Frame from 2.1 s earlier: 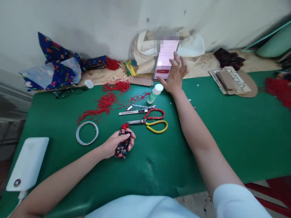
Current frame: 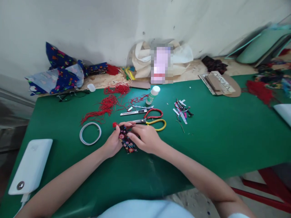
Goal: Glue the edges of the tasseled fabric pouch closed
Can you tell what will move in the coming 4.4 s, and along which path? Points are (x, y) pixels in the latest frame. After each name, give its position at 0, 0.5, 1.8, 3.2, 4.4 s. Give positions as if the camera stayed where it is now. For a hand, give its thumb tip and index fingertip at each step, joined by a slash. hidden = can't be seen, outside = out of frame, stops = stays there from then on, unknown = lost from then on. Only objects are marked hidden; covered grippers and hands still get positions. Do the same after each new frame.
patterned fabric pouch with red tassel: (127, 140) (132, 146) (134, 147) (139, 132) (135, 131)
left hand: (120, 123)/(129, 125) (128, 133)/(126, 135) (129, 134)/(130, 138) (125, 127)/(127, 126) (130, 134)/(130, 142)
right hand: (127, 133)/(133, 137) (131, 142)/(140, 147) (133, 143)/(144, 146) (139, 126)/(133, 132) (134, 136)/(132, 124)

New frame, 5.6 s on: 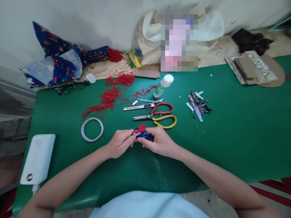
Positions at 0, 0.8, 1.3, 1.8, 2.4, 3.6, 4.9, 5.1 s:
patterned fabric pouch with red tassel: (143, 134) (144, 137) (142, 136) (139, 130) (137, 130) (133, 127) (131, 130) (131, 131)
left hand: (135, 134)/(132, 144) (136, 135)/(131, 145) (135, 132)/(130, 142) (132, 128)/(129, 133) (135, 133)/(131, 139) (130, 128)/(129, 134) (134, 134)/(129, 145) (135, 135)/(130, 145)
right hand: (137, 138)/(142, 143) (138, 142)/(143, 141) (138, 133)/(137, 139) (141, 131)/(146, 141) (140, 133)/(143, 141) (145, 133)/(142, 141) (140, 132)/(138, 129) (140, 131)/(137, 129)

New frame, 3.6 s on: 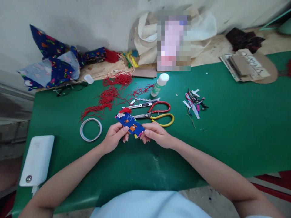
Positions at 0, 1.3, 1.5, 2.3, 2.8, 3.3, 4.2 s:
patterned fabric pouch with red tassel: (131, 125) (129, 129) (129, 130) (136, 136) (134, 133) (133, 133) (127, 130)
glue bottle with white top and green label: (159, 85) (159, 85) (159, 85) (159, 85) (159, 85) (159, 85) (144, 131)
left hand: (128, 126)/(128, 133) (132, 132)/(128, 144) (133, 133)/(129, 143) (127, 126)/(134, 128) (135, 132)/(136, 129) (135, 130)/(135, 128) (131, 127)/(129, 122)
right hand: (143, 130)/(141, 139) (138, 130)/(136, 127) (138, 129)/(135, 128) (147, 130)/(143, 132) (141, 129)/(143, 128) (150, 113)/(149, 109) (144, 134)/(144, 129)

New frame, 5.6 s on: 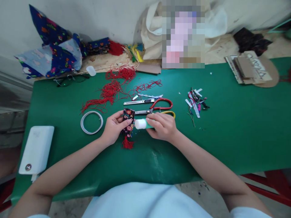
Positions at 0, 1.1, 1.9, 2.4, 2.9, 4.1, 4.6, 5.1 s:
patterned fabric pouch with red tassel: (129, 123) (129, 122) (129, 122) (129, 123) (128, 122) (127, 123) (129, 123) (132, 130)
glue bottle with white top and green label: (145, 124) (145, 122) (145, 123) (144, 123) (178, 99) (172, 86) stops
left hand: (133, 120)/(131, 112) (133, 120)/(129, 112) (133, 119)/(130, 113) (133, 120)/(129, 113) (133, 118)/(128, 114) (132, 117)/(128, 114) (134, 120)/(129, 116) (136, 128)/(136, 118)
right hand: (146, 123)/(145, 121) (147, 122)/(145, 121) (146, 123)/(145, 121) (146, 123)/(145, 121) (166, 102)/(177, 93) (163, 91)/(170, 85) (162, 103)/(164, 103) (138, 132)/(138, 134)

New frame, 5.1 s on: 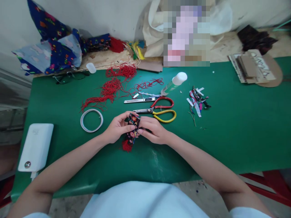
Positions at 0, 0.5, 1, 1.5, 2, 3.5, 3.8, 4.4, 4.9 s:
patterned fabric pouch with red tassel: (132, 128) (133, 130) (132, 126) (133, 124) (137, 120) (147, 115) (151, 111) (162, 126) (133, 132)
left hand: (137, 127)/(137, 117) (138, 128)/(136, 119) (137, 123)/(133, 117) (136, 122)/(134, 119) (137, 123)/(136, 128) (144, 133)/(140, 121) (143, 135)/(138, 126) (135, 133)/(137, 120) (135, 138)/(143, 129)
right hand: (138, 131)/(139, 133) (138, 131)/(139, 135) (137, 125)/(140, 130) (138, 122)/(142, 127) (142, 117)/(147, 124) (152, 111)/(151, 119) (157, 112)/(155, 119) (166, 133)/(168, 141) (139, 147)/(140, 146)

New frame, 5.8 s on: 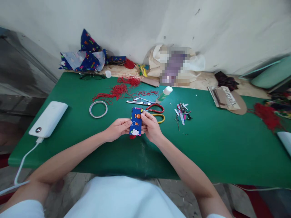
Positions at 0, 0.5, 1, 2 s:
patterned fabric pouch with red tassel: (136, 122) (133, 123) (132, 126) (130, 116)
left hand: (133, 121)/(139, 125) (128, 118)/(138, 125) (129, 120)/(140, 126) (126, 116)/(134, 119)
right hand: (140, 114)/(144, 120) (140, 116)/(142, 123) (136, 119)/(140, 126) (143, 114)/(138, 115)

